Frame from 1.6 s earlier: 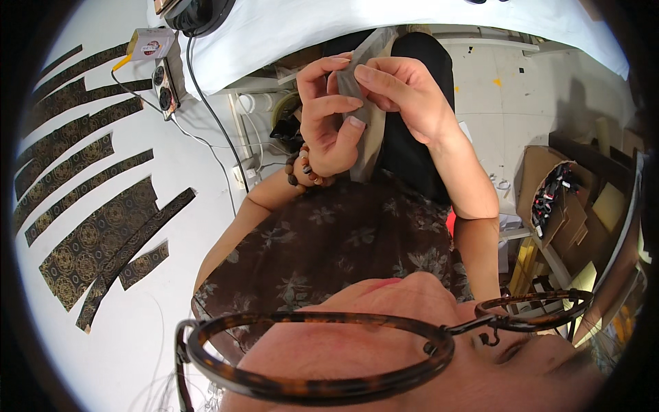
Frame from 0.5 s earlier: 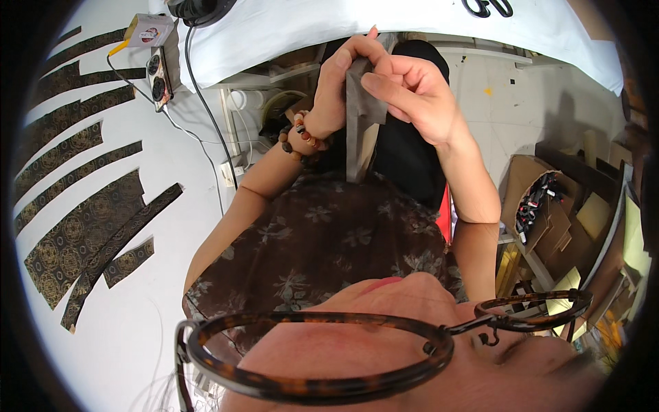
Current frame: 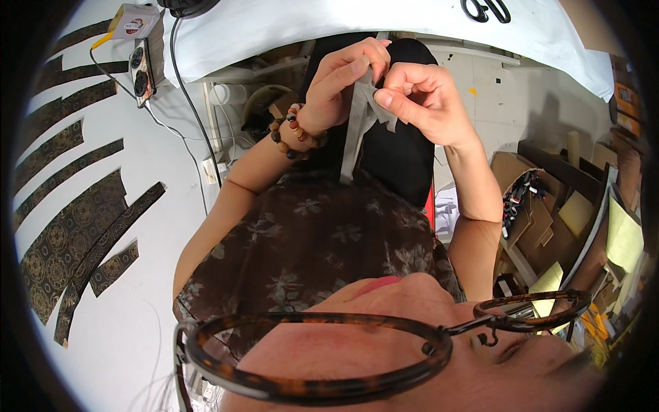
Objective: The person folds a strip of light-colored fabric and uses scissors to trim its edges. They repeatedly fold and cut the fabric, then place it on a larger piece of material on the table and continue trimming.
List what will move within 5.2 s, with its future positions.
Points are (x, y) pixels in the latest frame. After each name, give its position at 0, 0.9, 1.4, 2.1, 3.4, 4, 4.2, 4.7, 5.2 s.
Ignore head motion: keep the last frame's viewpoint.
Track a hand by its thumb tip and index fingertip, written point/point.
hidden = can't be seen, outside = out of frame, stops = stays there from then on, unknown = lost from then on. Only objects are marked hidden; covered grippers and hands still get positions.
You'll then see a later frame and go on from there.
left hand: (360, 63)/(371, 81) (349, 60)/(360, 84) (351, 70)/(356, 93) (347, 82)/(362, 97) (343, 80)/(365, 91) (342, 80)/(366, 90) (345, 82)/(369, 92) (350, 80)/(369, 91) (353, 81)/(376, 91)
right hand: (377, 99)/(397, 108) (372, 96)/(379, 105) (374, 100)/(394, 117) (372, 102)/(388, 123) (366, 112)/(374, 105) (361, 126)/(375, 132) (362, 130)/(378, 133) (367, 138)/(385, 125) (372, 111)/(379, 108)

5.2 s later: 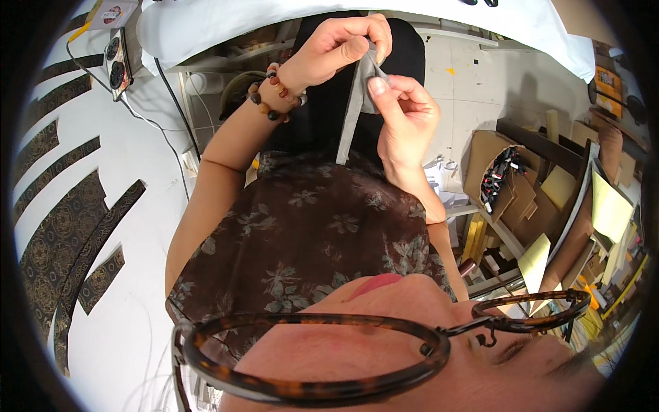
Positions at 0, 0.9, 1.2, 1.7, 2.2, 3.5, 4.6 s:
left hand: (357, 49)/(373, 63) (365, 50)/(381, 63) (357, 46)/(376, 61) (351, 45)/(367, 61) (346, 48)/(365, 55) (353, 49)/(365, 50) (342, 49)/(359, 56)
right hand: (369, 83)/(376, 80) (372, 102)/(381, 108) (402, 97)/(402, 99) (380, 62)/(369, 65) (368, 69)/(379, 72) (363, 50)/(375, 55) (383, 79)/(375, 86)

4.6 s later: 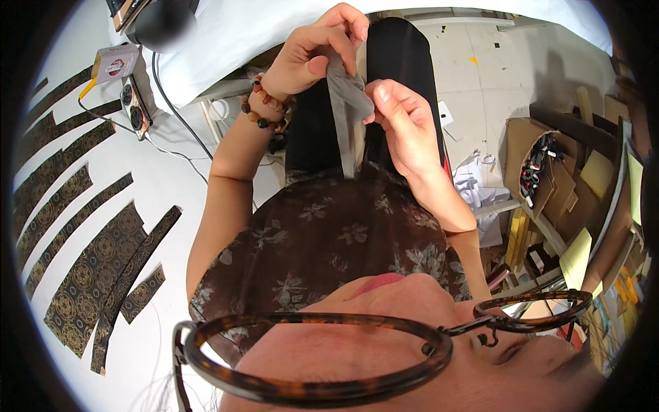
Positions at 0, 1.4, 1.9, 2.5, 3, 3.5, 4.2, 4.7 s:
left hand: (308, 76)/(342, 72) (295, 75)/(341, 80) (292, 78)/(342, 82) (314, 77)/(343, 77) (313, 78)/(346, 73) (316, 81)/(351, 77) (316, 82)/(350, 77) (313, 77)/(348, 75)
right hand: (368, 92)/(363, 100) (361, 68)/(358, 72) (357, 73)/(357, 94) (352, 71)/(361, 87) (365, 79)/(359, 92) (357, 115)/(366, 119) (369, 77)/(359, 99) (365, 101)/(374, 87)

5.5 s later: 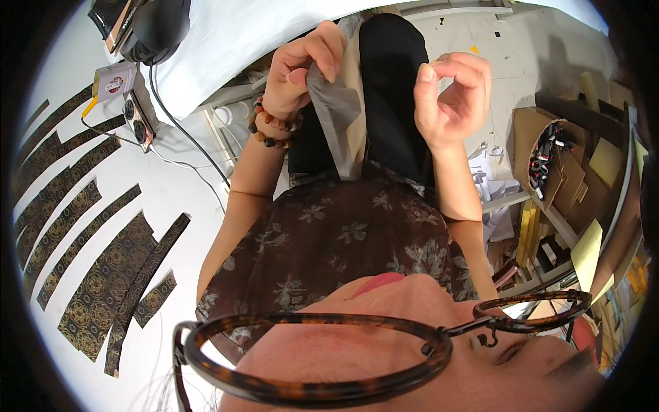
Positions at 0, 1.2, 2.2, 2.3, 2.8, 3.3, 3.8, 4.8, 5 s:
left hand: (298, 83)/(325, 81) (300, 85)/(336, 80) (304, 82)/(339, 78) (304, 83)/(337, 77) (316, 83)/(344, 76) (321, 81)/(343, 81) (320, 88)/(339, 81) (316, 84)/(338, 85) (322, 87)/(346, 85)
right hand: (407, 68)/(416, 69) (377, 74)/(352, 98) (365, 71)/(358, 75) (362, 72)/(357, 73) (350, 83)/(386, 88) (360, 87)/(416, 91) (360, 85)/(416, 94) (348, 88)/(393, 94) (356, 85)/(404, 93)

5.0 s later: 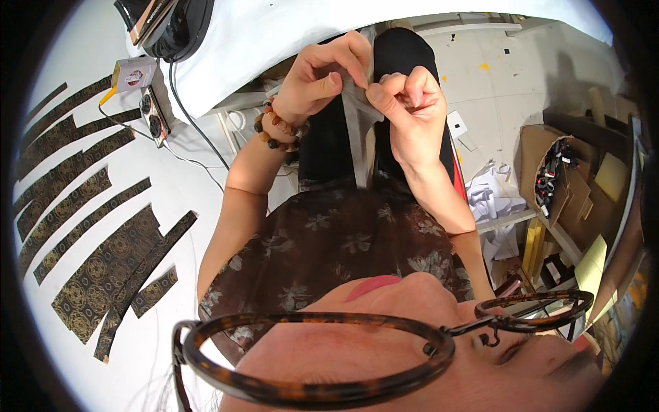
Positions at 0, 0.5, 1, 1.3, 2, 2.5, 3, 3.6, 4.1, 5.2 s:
left hand: (338, 89)/(361, 90) (351, 86)/(371, 89) (350, 87)/(370, 89) (348, 83)/(360, 85) (353, 85)/(367, 85) (364, 90)/(371, 89) (365, 83)/(375, 86) (359, 87)/(381, 82) (355, 96)/(375, 81) (355, 90)/(375, 79)
right hand: (370, 91)/(415, 102) (387, 85)/(436, 100) (381, 82)/(421, 94) (411, 75)/(403, 86) (385, 95)/(382, 101) (388, 107)/(397, 122) (391, 102)/(401, 118) (392, 105)/(396, 120) (395, 105)/(397, 120) (389, 104)/(394, 117)

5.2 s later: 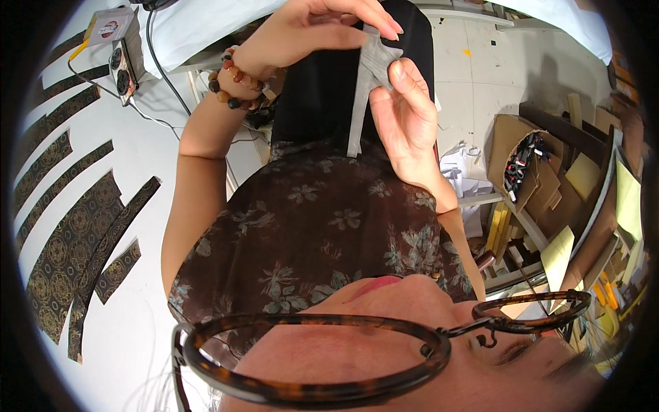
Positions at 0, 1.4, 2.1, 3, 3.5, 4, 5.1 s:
left hand: (362, 44)/(388, 35) (364, 43)/(383, 33) (345, 24)/(376, 26) (354, 32)/(377, 31) (350, 31)/(376, 30) (349, 33)/(375, 41) (366, 43)/(368, 33)
right hand: (394, 64)/(397, 78) (433, 47)/(404, 49) (386, 53)/(400, 33) (387, 62)/(399, 56) (383, 52)/(382, 38) (383, 53)/(390, 49) (402, 73)/(399, 66)

